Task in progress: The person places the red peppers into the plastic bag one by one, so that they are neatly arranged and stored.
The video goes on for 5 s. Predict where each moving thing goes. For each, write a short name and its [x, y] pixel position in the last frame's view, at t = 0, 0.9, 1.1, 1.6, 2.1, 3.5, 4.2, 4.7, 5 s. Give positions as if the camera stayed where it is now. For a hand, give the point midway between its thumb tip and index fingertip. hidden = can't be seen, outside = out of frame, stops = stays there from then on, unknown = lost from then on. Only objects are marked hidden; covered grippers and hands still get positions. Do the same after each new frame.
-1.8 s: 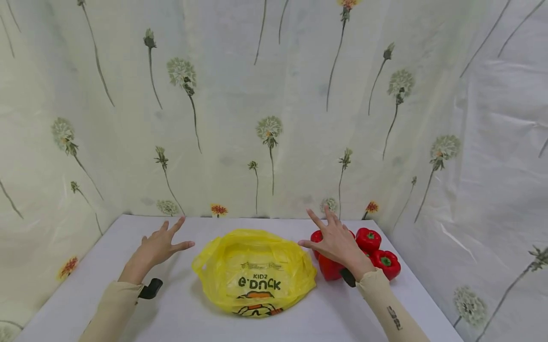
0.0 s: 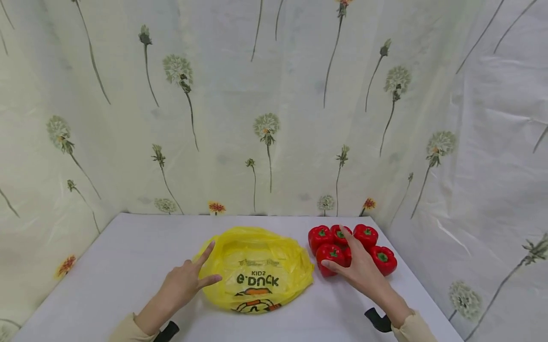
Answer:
left hand: [230, 258] [238, 266] [238, 272] [234, 263] [229, 261] [227, 260] [228, 260] [223, 257] [223, 257]
right hand: [340, 241] [341, 249] [339, 250] [336, 254] [335, 252] [337, 256] stops

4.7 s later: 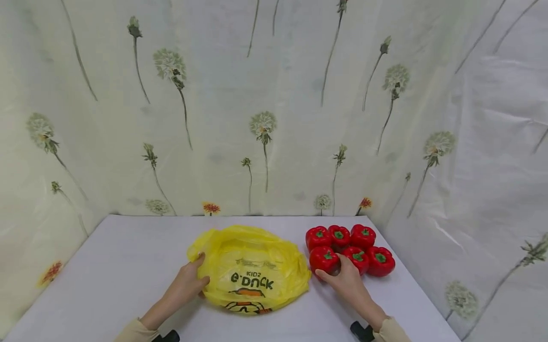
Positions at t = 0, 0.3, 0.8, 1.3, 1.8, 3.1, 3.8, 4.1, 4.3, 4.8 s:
yellow plastic bag with duck print: [250, 270] [250, 269] [251, 269] [250, 270] [251, 269] [254, 271] [256, 272] [259, 272] stops
red bell pepper: [324, 261] [324, 261] [324, 262] [324, 262] [322, 260] [305, 252] [290, 245] [283, 241] [278, 241] [269, 240]
left hand: [220, 261] [220, 260] [221, 260] [222, 261] [220, 260] [224, 263] [226, 264] [229, 267] [231, 267] [233, 269]
right hand: [335, 259] [335, 258] [335, 259] [336, 259] [334, 257] [319, 247] [303, 240] [296, 238] [291, 236] [282, 234]

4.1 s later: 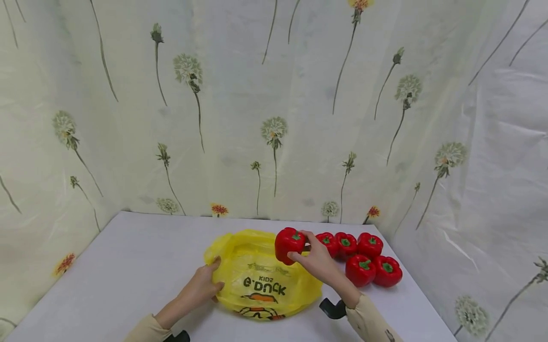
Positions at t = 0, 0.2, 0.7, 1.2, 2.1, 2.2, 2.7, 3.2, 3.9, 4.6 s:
red bell pepper: [290, 245] [285, 244] [276, 243] [268, 242] [255, 245] [255, 244] [250, 250] [247, 250] stops
left hand: [235, 268] [237, 268] [239, 270] [240, 272] [240, 273] [240, 274] stops
right hand: [303, 242] [298, 240] [289, 238] [281, 237] [268, 239] [268, 239] [263, 243] stops

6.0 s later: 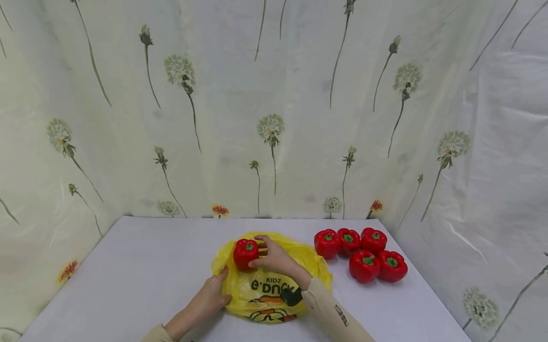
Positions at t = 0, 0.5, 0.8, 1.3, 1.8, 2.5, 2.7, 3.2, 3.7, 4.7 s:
right hand: [263, 246] [265, 244] [265, 243] [268, 241] [275, 242] [283, 246] [288, 247] [295, 248] [305, 250] [342, 247]

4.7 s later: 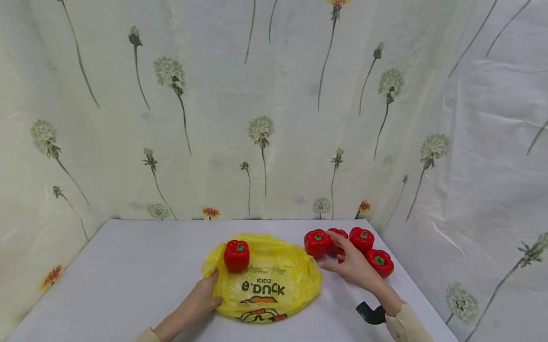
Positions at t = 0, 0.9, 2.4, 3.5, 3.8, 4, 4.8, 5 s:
right hand: [331, 246] [357, 246] [356, 256] [354, 263] stops

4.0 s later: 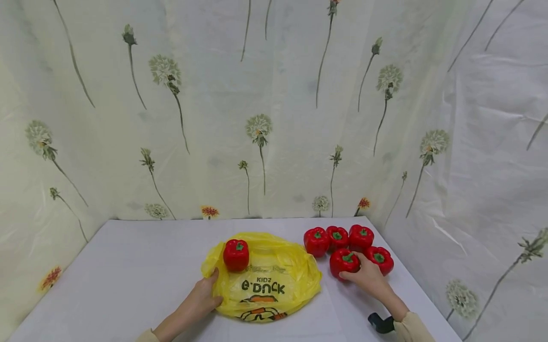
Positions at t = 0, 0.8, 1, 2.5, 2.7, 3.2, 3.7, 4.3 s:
red bell pepper: [344, 263] [342, 265] [342, 264] [342, 259] [341, 258] [339, 255] [329, 252] [314, 246]
right hand: [355, 261] [351, 260] [351, 260] [351, 254] [351, 252] [348, 248] [340, 245] [324, 239]

